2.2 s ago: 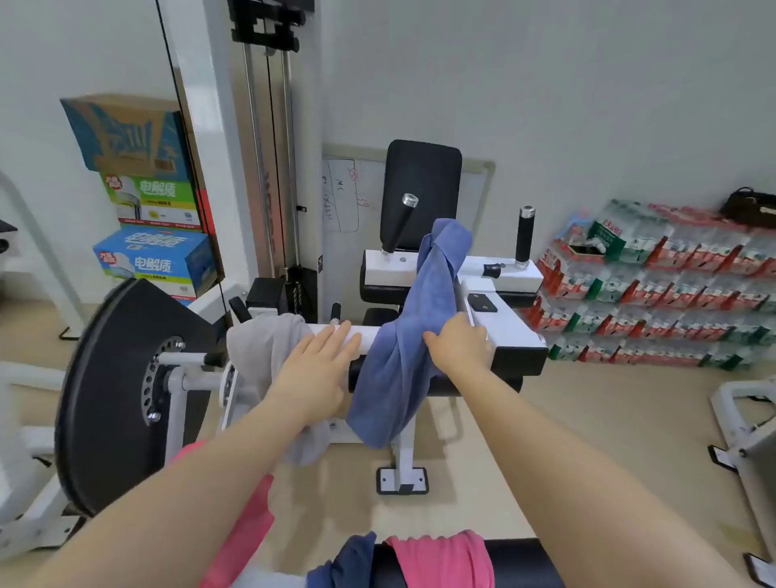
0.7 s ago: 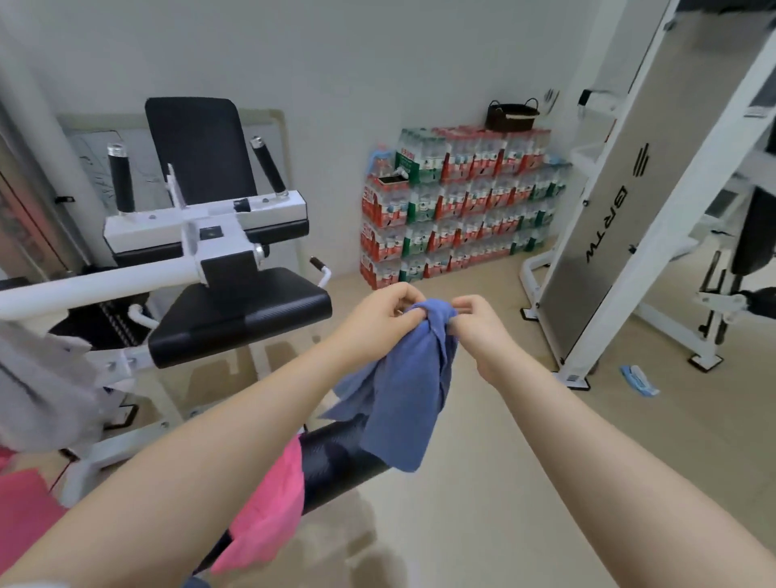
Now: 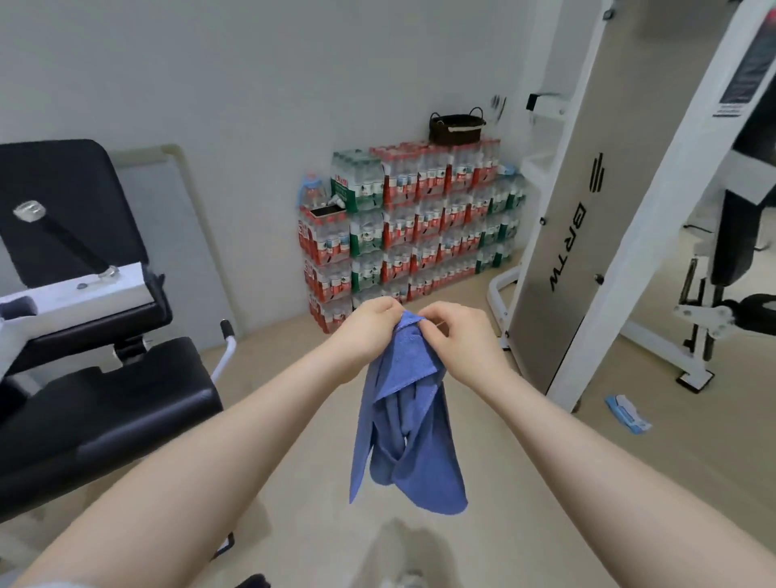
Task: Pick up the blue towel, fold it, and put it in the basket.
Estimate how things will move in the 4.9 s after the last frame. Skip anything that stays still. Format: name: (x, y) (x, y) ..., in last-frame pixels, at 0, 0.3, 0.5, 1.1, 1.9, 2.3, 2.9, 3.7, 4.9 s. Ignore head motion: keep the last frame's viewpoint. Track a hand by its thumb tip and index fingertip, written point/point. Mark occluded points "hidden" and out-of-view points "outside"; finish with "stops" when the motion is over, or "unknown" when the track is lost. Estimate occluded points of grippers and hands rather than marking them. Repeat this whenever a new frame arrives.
blue towel: (407, 412) (433, 263) (437, 226) (439, 173) (380, 139) (378, 158) (378, 157) (398, 157) (387, 152)
left hand: (398, 305)/(399, 327) (447, 210)/(436, 219) (432, 193)/(435, 190) (409, 170)/(408, 173) (351, 115)/(352, 114) (375, 141)/(377, 144) (395, 149)/(387, 145) (383, 143)/(375, 140) (337, 154)/(342, 163)
right hand: (421, 316)/(410, 318) (447, 204)/(442, 210) (454, 180)/(451, 182) (460, 139)/(457, 138) (398, 121)/(396, 122) (384, 134)/(383, 138) (410, 149)/(408, 153) (396, 136)/(392, 137) (359, 144)/(354, 143)

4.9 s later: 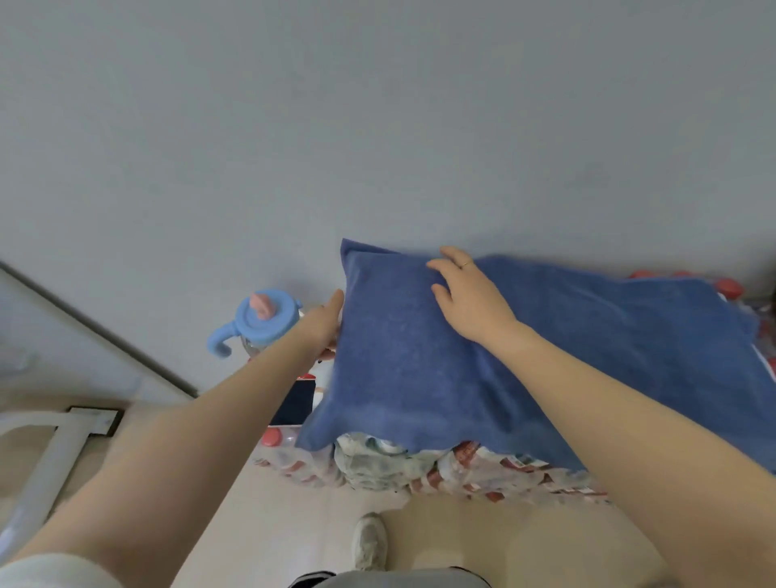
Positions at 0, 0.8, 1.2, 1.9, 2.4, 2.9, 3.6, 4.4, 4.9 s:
blue towel: (527, 358) (614, 411) (659, 394) (701, 419) (701, 428) (689, 423) (719, 437) outside outside
left hand: (342, 290)/(349, 324) (500, 387)/(483, 377) (689, 438)/(698, 458) (719, 451)/(719, 456) (732, 462)/(754, 479) (721, 460)/(752, 474) (747, 462)/outside outside outside
right hand: (435, 280)/(429, 258) (622, 377)/(592, 368) outside/(772, 450) outside (760, 481)/(745, 452) (743, 454)/(728, 452) (769, 438)/(774, 446) outside outside

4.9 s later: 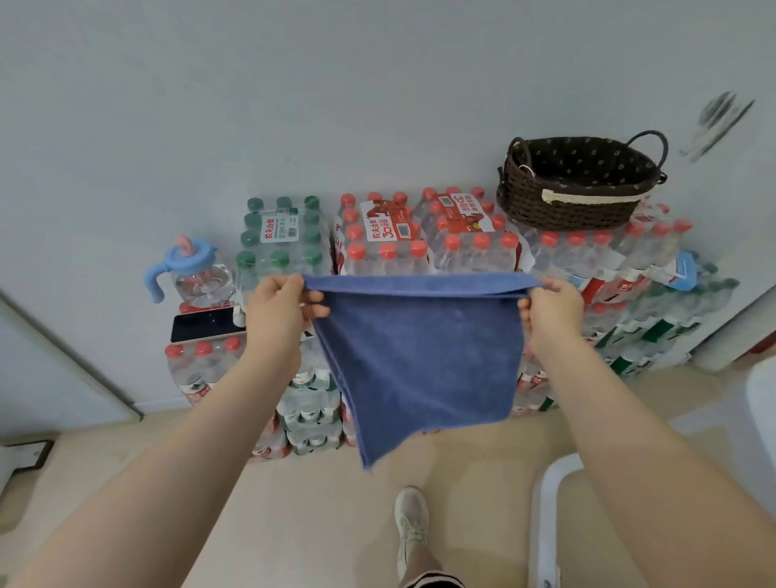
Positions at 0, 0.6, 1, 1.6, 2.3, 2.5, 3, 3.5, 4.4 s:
blue towel: (418, 358) (413, 247) (416, 235) (409, 236) (414, 231) (417, 234) (416, 237) stops
left hand: (293, 279)/(304, 284) (329, 204)/(336, 198) (337, 186)/(344, 180) (387, 211)/(370, 201) (356, 267)/(350, 267) (374, 278)/(367, 280) (346, 286)/(350, 275) (356, 265)/(350, 270) (367, 284)/(365, 289)
right hand: (530, 287)/(528, 277) (488, 198)/(485, 193) (464, 183)/(459, 182) (424, 216)/(425, 196) (480, 253)/(484, 257) (475, 258)/(476, 262) (486, 259)/(505, 255) (481, 284)/(481, 269) (500, 262)/(495, 249)

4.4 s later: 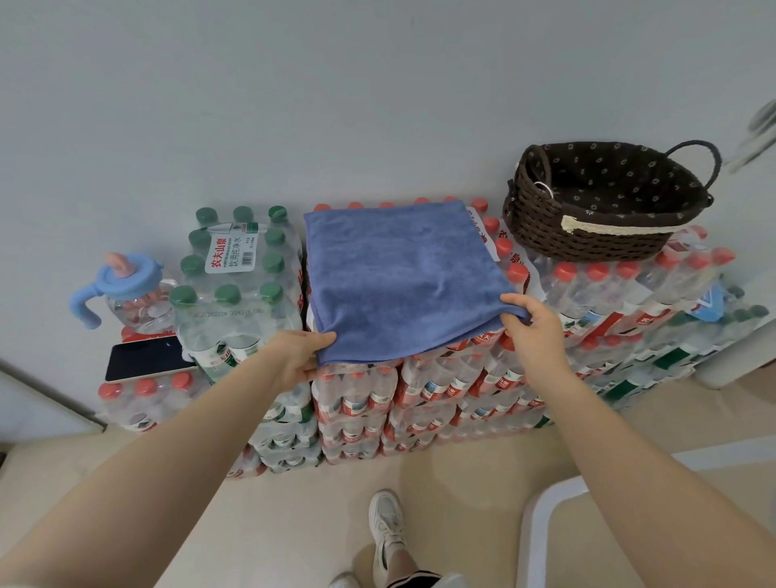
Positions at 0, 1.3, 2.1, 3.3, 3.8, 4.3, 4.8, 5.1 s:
blue towel: (406, 281) (411, 249) (400, 247) (406, 241) (392, 235) (363, 240) stops
left hand: (337, 335)/(333, 342) (322, 218)/(320, 239) (318, 203)/(317, 218) (420, 216)/(382, 192) (459, 262)/(444, 203) (368, 241)/(366, 214) (328, 231)/(321, 238) (329, 219)/(329, 218)
right hand: (506, 313)/(500, 295) (506, 222)/(500, 222) (475, 203)/(479, 213) (461, 218)/(482, 212) (443, 203)/(445, 199) (375, 224)/(384, 205) (357, 216)/(378, 201) (357, 228)/(382, 220)

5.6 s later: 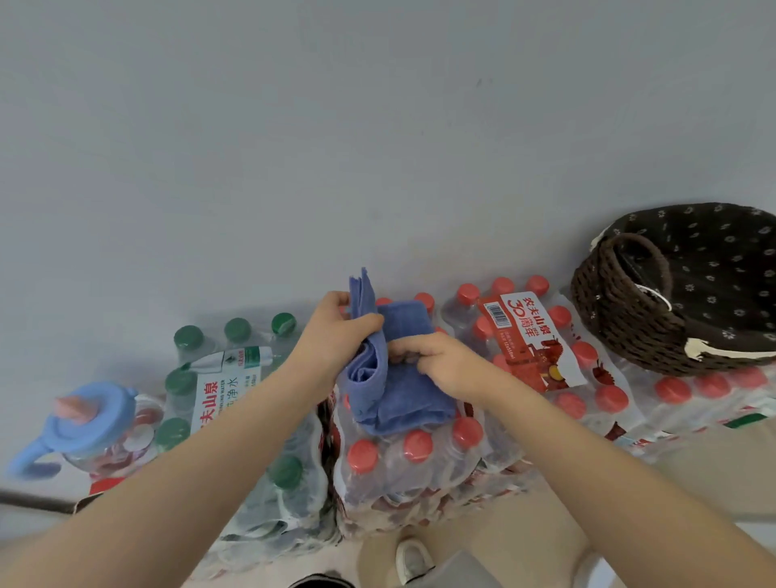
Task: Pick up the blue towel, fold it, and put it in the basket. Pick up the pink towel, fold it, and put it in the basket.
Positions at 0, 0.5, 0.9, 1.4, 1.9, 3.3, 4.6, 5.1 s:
blue towel: (392, 370) (418, 358) (429, 365) (426, 370) (422, 369) outside outside hidden
left hand: (378, 315)/(367, 300) (408, 337)/(414, 322) (471, 388)/(415, 320) (376, 344)/(395, 325) (414, 380)/(415, 340) (750, 252)/(741, 236) (654, 279)/(595, 271) outside
right hand: (409, 362)/(375, 356) (406, 323)/(417, 313) (424, 348)/(445, 303) (430, 406)/(414, 376) (430, 381)/(438, 364) outside (684, 229)/(643, 235) outside

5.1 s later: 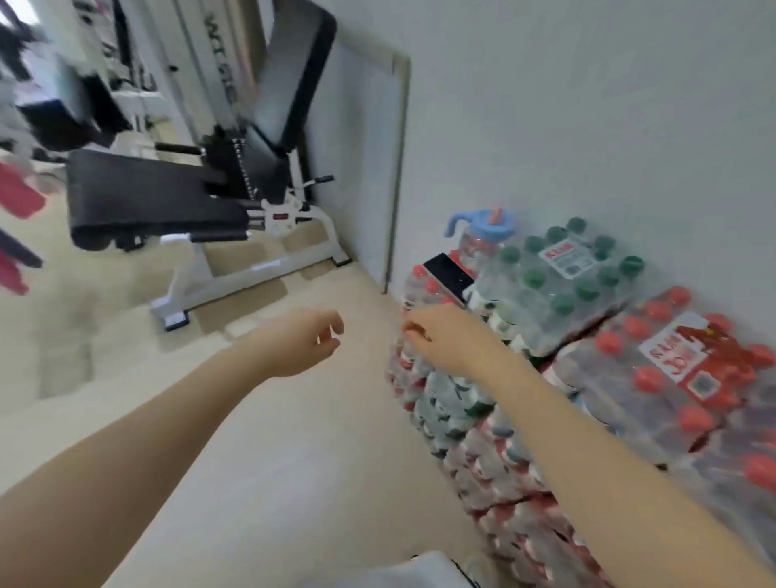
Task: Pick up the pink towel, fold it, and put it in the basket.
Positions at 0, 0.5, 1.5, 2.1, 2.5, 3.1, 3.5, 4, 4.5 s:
pink towel: (17, 192) (17, 192) (17, 192) (17, 192) (23, 174) (53, 212) (5, 192) outside outside
left hand: (340, 336)/(342, 327) outside outside outside outside outside outside outside outside
right hand: (406, 323)/(404, 332) (63, 295)/(71, 302) outside outside outside outside outside outside outside

